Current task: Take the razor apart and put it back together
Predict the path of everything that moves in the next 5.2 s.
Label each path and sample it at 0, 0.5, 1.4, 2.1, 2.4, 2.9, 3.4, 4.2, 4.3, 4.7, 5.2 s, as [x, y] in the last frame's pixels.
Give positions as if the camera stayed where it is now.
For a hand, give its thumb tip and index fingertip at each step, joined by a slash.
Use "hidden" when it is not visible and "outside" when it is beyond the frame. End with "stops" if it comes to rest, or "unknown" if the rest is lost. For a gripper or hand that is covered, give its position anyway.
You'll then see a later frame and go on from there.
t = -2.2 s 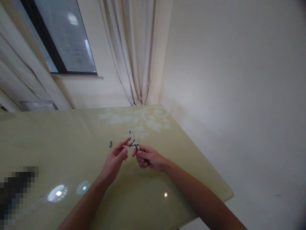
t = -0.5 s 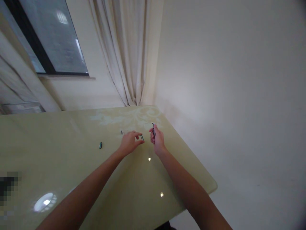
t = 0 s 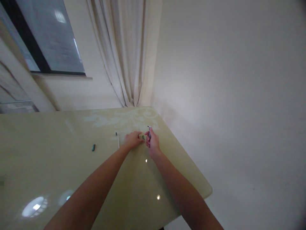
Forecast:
black and silver razor handle: [150, 134] [142, 137] [133, 146] [136, 143] [136, 148] [133, 154] [132, 152] stops
green and black razor cartridge: [94, 148] [94, 148] [122, 151] [127, 147] [127, 150] [124, 156] [122, 150] [117, 150] stops
left hand: [143, 140]/[142, 134] [96, 148]/[92, 141] [126, 154]/[124, 145] [121, 150]/[119, 146] [122, 147]/[127, 153] [126, 154]/[128, 153] [122, 152]/[125, 147] [118, 155]/[121, 144] [119, 155]/[121, 144] stops
right hand: [150, 126]/[146, 134] [142, 131]/[139, 140] [125, 150]/[125, 150] [127, 147]/[128, 148] [127, 152]/[128, 148] [128, 157]/[125, 152] [125, 156]/[125, 149] [122, 154]/[122, 157] [122, 154]/[122, 157] [122, 154]/[120, 156] [122, 154]/[124, 159]

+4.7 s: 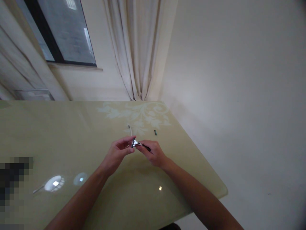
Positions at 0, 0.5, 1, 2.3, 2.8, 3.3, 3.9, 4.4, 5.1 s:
black and silver razor handle: [143, 146] [144, 146] [144, 144] [168, 127] [166, 130] [162, 131] [162, 133] stops
green and black razor cartridge: [155, 132] [155, 132] [155, 132] [155, 132] [155, 132] [155, 132] [155, 132] [155, 132] [138, 148]
green and black razor cartridge: [133, 143] [134, 143] [135, 142] [163, 121] [161, 126] stops
white toothbrush: [131, 132] [131, 132] [131, 132] [131, 132] [131, 132] [133, 137] [134, 134] [175, 127] [164, 131]
left hand: [136, 150]/[134, 138] [135, 149]/[135, 137] [136, 148]/[136, 137] [135, 148]/[137, 141] [134, 148]/[134, 143] [136, 145]/[130, 150] [132, 140]/[130, 147] [153, 135]/[153, 135] [139, 150]/[136, 144]
right hand: [137, 147]/[134, 149] [137, 147]/[138, 152] [138, 145]/[139, 150] [164, 126]/[163, 128] [163, 130]/[164, 131] [162, 130]/[163, 131] [161, 125]/[161, 129] [169, 118]/[164, 127] [148, 130]/[148, 137]

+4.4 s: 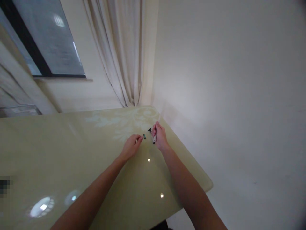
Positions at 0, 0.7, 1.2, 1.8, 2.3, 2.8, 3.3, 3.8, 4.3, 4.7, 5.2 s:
green and black razor cartridge: [144, 136] [126, 154] [122, 153] [124, 152] [126, 150] [125, 151] [118, 150] [118, 147] stops
white toothbrush: [156, 128] [143, 134] [127, 142] [127, 141] [125, 145] [124, 145] [123, 152] [124, 149] [125, 147] [123, 152] [123, 150]
left hand: [142, 139]/[143, 139] [128, 155]/[126, 150] [124, 157]/[122, 149] [126, 155]/[123, 150] [128, 154]/[127, 148] [127, 155]/[126, 147] [120, 150]/[119, 142] stops
right hand: [155, 121]/[153, 130] [136, 134]/[137, 142] [122, 152]/[125, 155] [125, 149]/[129, 151] [124, 152]/[129, 153] [123, 153]/[127, 155] [128, 148]/[126, 153] [129, 149]/[127, 148] [130, 148]/[127, 145] stops

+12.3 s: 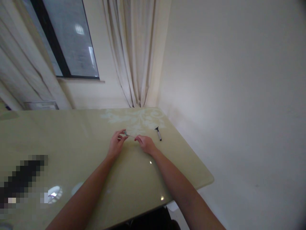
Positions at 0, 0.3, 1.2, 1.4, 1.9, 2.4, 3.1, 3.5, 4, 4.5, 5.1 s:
green and black razor cartridge: [126, 133] [125, 134] [127, 135] [128, 136] [137, 140] [135, 139] [136, 139] [145, 138] [151, 134] stops
white toothbrush: [134, 137] [134, 137] [136, 136] [137, 136] [146, 141] [145, 140] [144, 141] [169, 128] [169, 132] stops
left hand: [127, 136]/[126, 130] [127, 137]/[126, 131] [128, 138]/[127, 132] [128, 138]/[128, 133] [138, 143]/[138, 137] [136, 143]/[136, 136] [136, 143]/[136, 137] [143, 141]/[146, 135] [151, 137]/[150, 132] [151, 137]/[150, 133] [148, 139]/[148, 136]
right hand: [137, 138]/[135, 141] [136, 139]/[135, 141] [136, 138]/[135, 141] [138, 137]/[136, 141] [146, 141]/[147, 147] [145, 141]/[146, 148] [145, 140]/[145, 146] [168, 130]/[165, 133] [169, 135]/[167, 133] [169, 137]/[166, 135] [166, 133]/[164, 132]

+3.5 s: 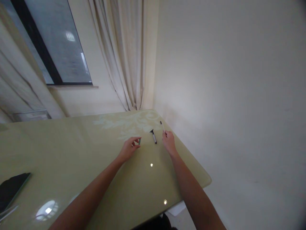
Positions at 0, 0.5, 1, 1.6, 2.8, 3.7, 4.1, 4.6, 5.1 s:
green and black razor cartridge: [140, 142] [147, 137] [147, 137] [146, 137] [146, 137] [137, 144] [132, 152] [129, 151] [115, 144]
white toothbrush: [164, 130] [164, 133] [164, 135] [162, 134] [163, 137] stops
left hand: [138, 145]/[141, 138] [147, 140]/[146, 135] [147, 140]/[146, 136] [143, 143]/[143, 139] [140, 165]/[131, 177] [132, 154]/[132, 147] [131, 157]/[132, 147] [130, 155]/[129, 146] [119, 146]/[119, 142]
right hand: [163, 132]/[161, 135] [165, 136]/[163, 135] [165, 138]/[163, 136] [161, 135]/[160, 134] [145, 144]/[147, 149] [138, 148]/[137, 141] [132, 158]/[131, 148] [129, 155]/[128, 147] [142, 143]/[143, 136]

